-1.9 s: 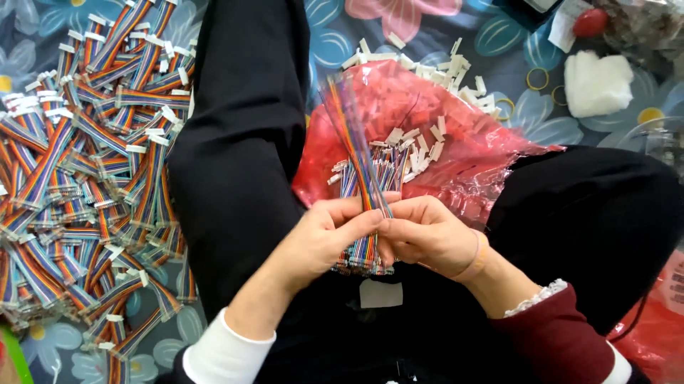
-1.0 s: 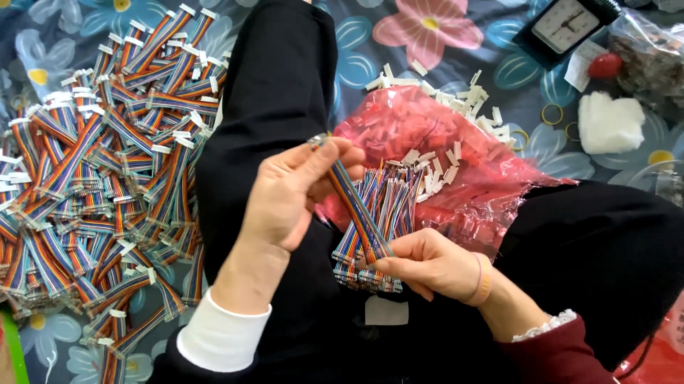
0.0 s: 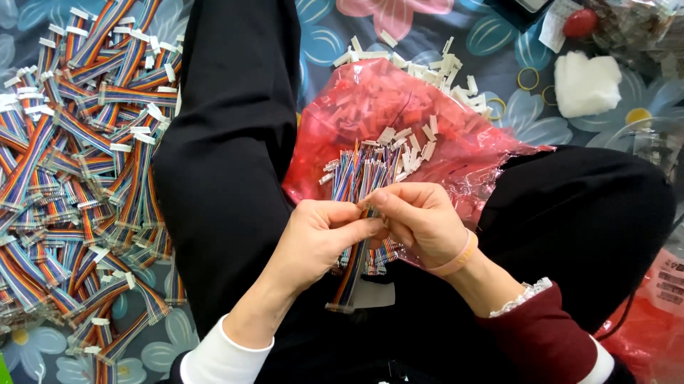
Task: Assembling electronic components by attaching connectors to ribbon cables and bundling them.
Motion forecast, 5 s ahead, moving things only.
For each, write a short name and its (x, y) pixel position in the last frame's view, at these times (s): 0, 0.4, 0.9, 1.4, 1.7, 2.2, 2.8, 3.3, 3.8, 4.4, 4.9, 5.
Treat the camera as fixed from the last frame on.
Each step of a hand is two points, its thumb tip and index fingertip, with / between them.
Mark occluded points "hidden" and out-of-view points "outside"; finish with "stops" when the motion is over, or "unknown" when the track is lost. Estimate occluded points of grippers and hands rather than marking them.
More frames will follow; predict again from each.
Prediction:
rainbow ribbon cable: (354, 259) (357, 262) (349, 259) (352, 263) (352, 263) (346, 262) (348, 261) (343, 261) (319, 246) (324, 279) (323, 276) (327, 273)
white plastic connector: hidden hidden hidden hidden hidden hidden hidden hidden (373, 205) (364, 217) stops
white plastic connector: hidden hidden hidden hidden hidden hidden hidden hidden (385, 221) (379, 241) stops
left hand: (383, 224)/(381, 231) (383, 228)/(384, 227) (382, 224)/(385, 223) (383, 223)/(386, 225) (378, 226)/(381, 228) (374, 224)/(376, 225) (374, 225)/(378, 224) (373, 224)/(376, 224) (340, 197)/(348, 197) (366, 239)/(370, 252) (363, 233)/(368, 247) (363, 231)/(373, 234)
right hand: (373, 193)/(363, 200) (372, 196)/(365, 201) (370, 193)/(360, 200) (370, 195)/(366, 203) (371, 196)/(368, 206) (374, 193)/(366, 203) (376, 197)/(376, 210) (373, 189)/(363, 208) (379, 205)/(356, 174) (369, 226)/(346, 186) (369, 213)/(344, 201) (369, 218)/(335, 200)

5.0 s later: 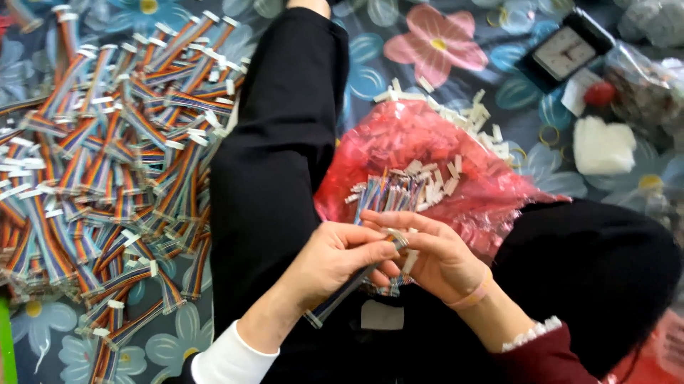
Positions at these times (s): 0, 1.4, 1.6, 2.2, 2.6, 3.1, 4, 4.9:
rainbow ribbon cable: (355, 283) (340, 265) (330, 263) (322, 265) (324, 263) (328, 269) (341, 259) (333, 269)
white plastic connector: (409, 262) (431, 263) (426, 262) (424, 264) (422, 267) hidden hidden hidden
left hand: (393, 249)/(401, 254) (393, 256)/(393, 261) (389, 254)/(387, 259) (382, 255)/(380, 260) (381, 258)/(381, 261) (384, 248)/(385, 254) (386, 250)/(391, 256) (389, 254)/(390, 258)
right hand: (401, 237)/(368, 218) (408, 245)/(396, 236) (405, 245)/(394, 234) (398, 247)/(388, 238) (399, 248)/(390, 239) (392, 231)/(388, 240) (403, 225)/(394, 239) (405, 239)/(392, 226)

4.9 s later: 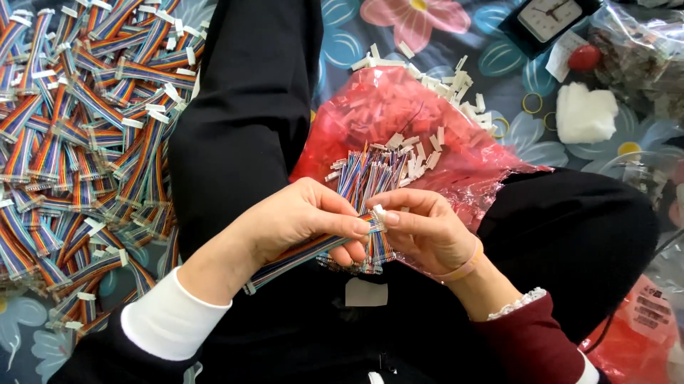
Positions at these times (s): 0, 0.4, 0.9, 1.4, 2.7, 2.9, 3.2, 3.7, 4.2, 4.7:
rainbow ribbon cable: (310, 252) (307, 250) (301, 249) (301, 249) (306, 227) (304, 223) (311, 223) (310, 214) (286, 203) (115, 85)
white plastic connector: (379, 213) (376, 215) (373, 216) (369, 220) (370, 212) (368, 210) (372, 205) (376, 201) (358, 180) (120, 35)
left hand: (368, 234)/(369, 238) (364, 237)/(365, 236) (360, 231)/(360, 235) (356, 232)/(358, 236) (360, 224)/(363, 242) (356, 219)/(351, 233) (363, 214)/(359, 228) (366, 213)/(359, 212) (344, 195)/(343, 205) (344, 249)/(322, 227)
right hand: (385, 217)/(372, 203) (379, 218)/(364, 205) (377, 223)/(366, 206) (372, 222)/(368, 210) (371, 215)/(368, 204) (370, 213)/(367, 203) (372, 208)/(369, 198) (379, 202)/(373, 191) (386, 197)/(372, 188) (399, 184)/(385, 183)

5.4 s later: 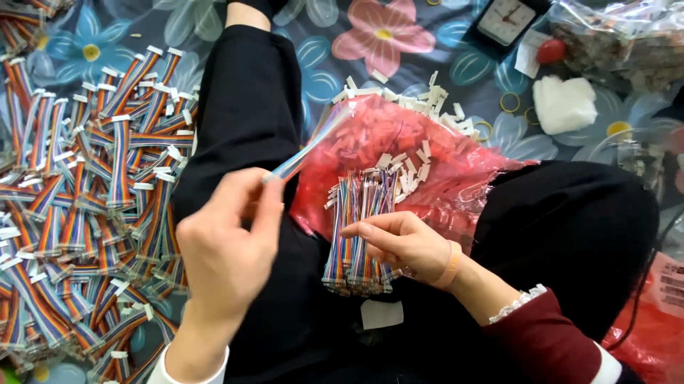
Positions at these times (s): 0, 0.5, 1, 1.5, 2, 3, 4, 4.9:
rainbow ribbon cable: (308, 147) (375, 176) (331, 197) (323, 211) (353, 285) (360, 291) (358, 291) (346, 261)
left hand: (287, 192)/(288, 195) (364, 252)/(354, 213) (361, 225)/(367, 213) (324, 196)/(333, 189) (373, 247)/(379, 242) (384, 253)/(388, 249) (380, 255)/(386, 249) (367, 229)/(375, 229)
right hand: (361, 229)/(340, 235) (365, 253)/(376, 275) (357, 251)/(397, 252) (354, 265)/(365, 270) (368, 209)/(376, 250) (372, 213)/(370, 237) (366, 222)/(369, 239) (381, 194)/(359, 197)

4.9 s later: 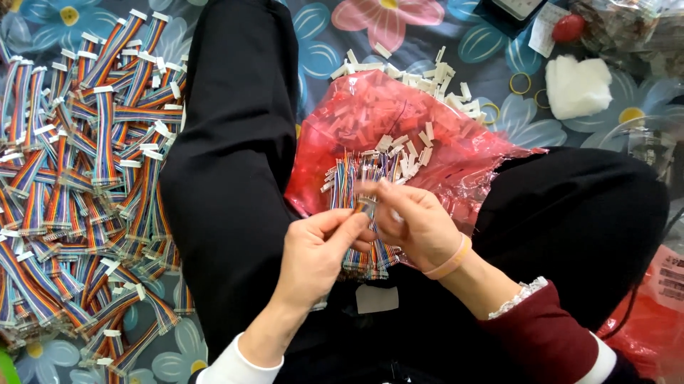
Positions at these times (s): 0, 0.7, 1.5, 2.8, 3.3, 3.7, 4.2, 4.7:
rainbow ribbon cable: (342, 251) (326, 273) (316, 268) (299, 258) (298, 258) (297, 257) (300, 261) (301, 251)
left hand: (365, 217)/(374, 218) (360, 246)/(369, 249) (363, 248)/(367, 255) (351, 247)/(353, 254) (349, 245)/(354, 253) (346, 244)/(351, 251) (349, 245)/(352, 252) (352, 235)/(357, 248)
right hand: (381, 181)/(357, 183) (366, 229)/(356, 200) (374, 225)/(365, 217) (376, 229)/(365, 218) (372, 228)/(362, 219) (370, 230)/(359, 220) (364, 232)/(362, 223) (363, 225)/(363, 218)

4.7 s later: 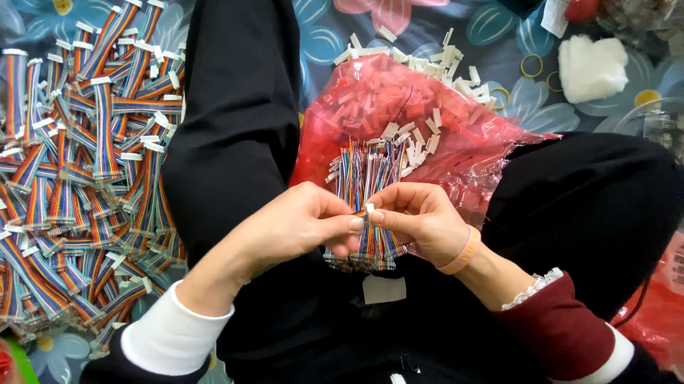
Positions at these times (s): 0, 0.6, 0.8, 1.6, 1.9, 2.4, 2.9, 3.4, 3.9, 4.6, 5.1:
rainbow ribbon cable: (308, 243) (314, 241) (318, 245) (313, 246) (313, 251) (313, 243) (307, 227) (309, 227) (178, 151) (90, 142) (90, 142)
white plastic connector: (370, 211) (373, 207) (373, 209) (371, 209) (373, 212) (374, 206) (376, 210) (373, 202) (207, 134) (84, 93) (84, 93)
left hand: (360, 225)/(365, 240) (356, 211)/(363, 207) (349, 213)/(359, 214) (348, 217)/(353, 225) (350, 218)/(353, 227) (354, 222)/(357, 227) (358, 216)/(357, 233) (361, 212)/(349, 226) (208, 155)/(204, 164) (354, 257)/(324, 242) (260, 204)/(255, 202)
right hand: (370, 216)/(370, 209) (374, 213)/(373, 207) (373, 214)/(372, 207) (373, 216)/(370, 208) (372, 216)/(369, 208) (373, 212)/(372, 205) (368, 213)/(371, 207) (373, 206)/(372, 198) (411, 160)/(400, 164) (358, 234)/(351, 223) (353, 240)/(353, 240)

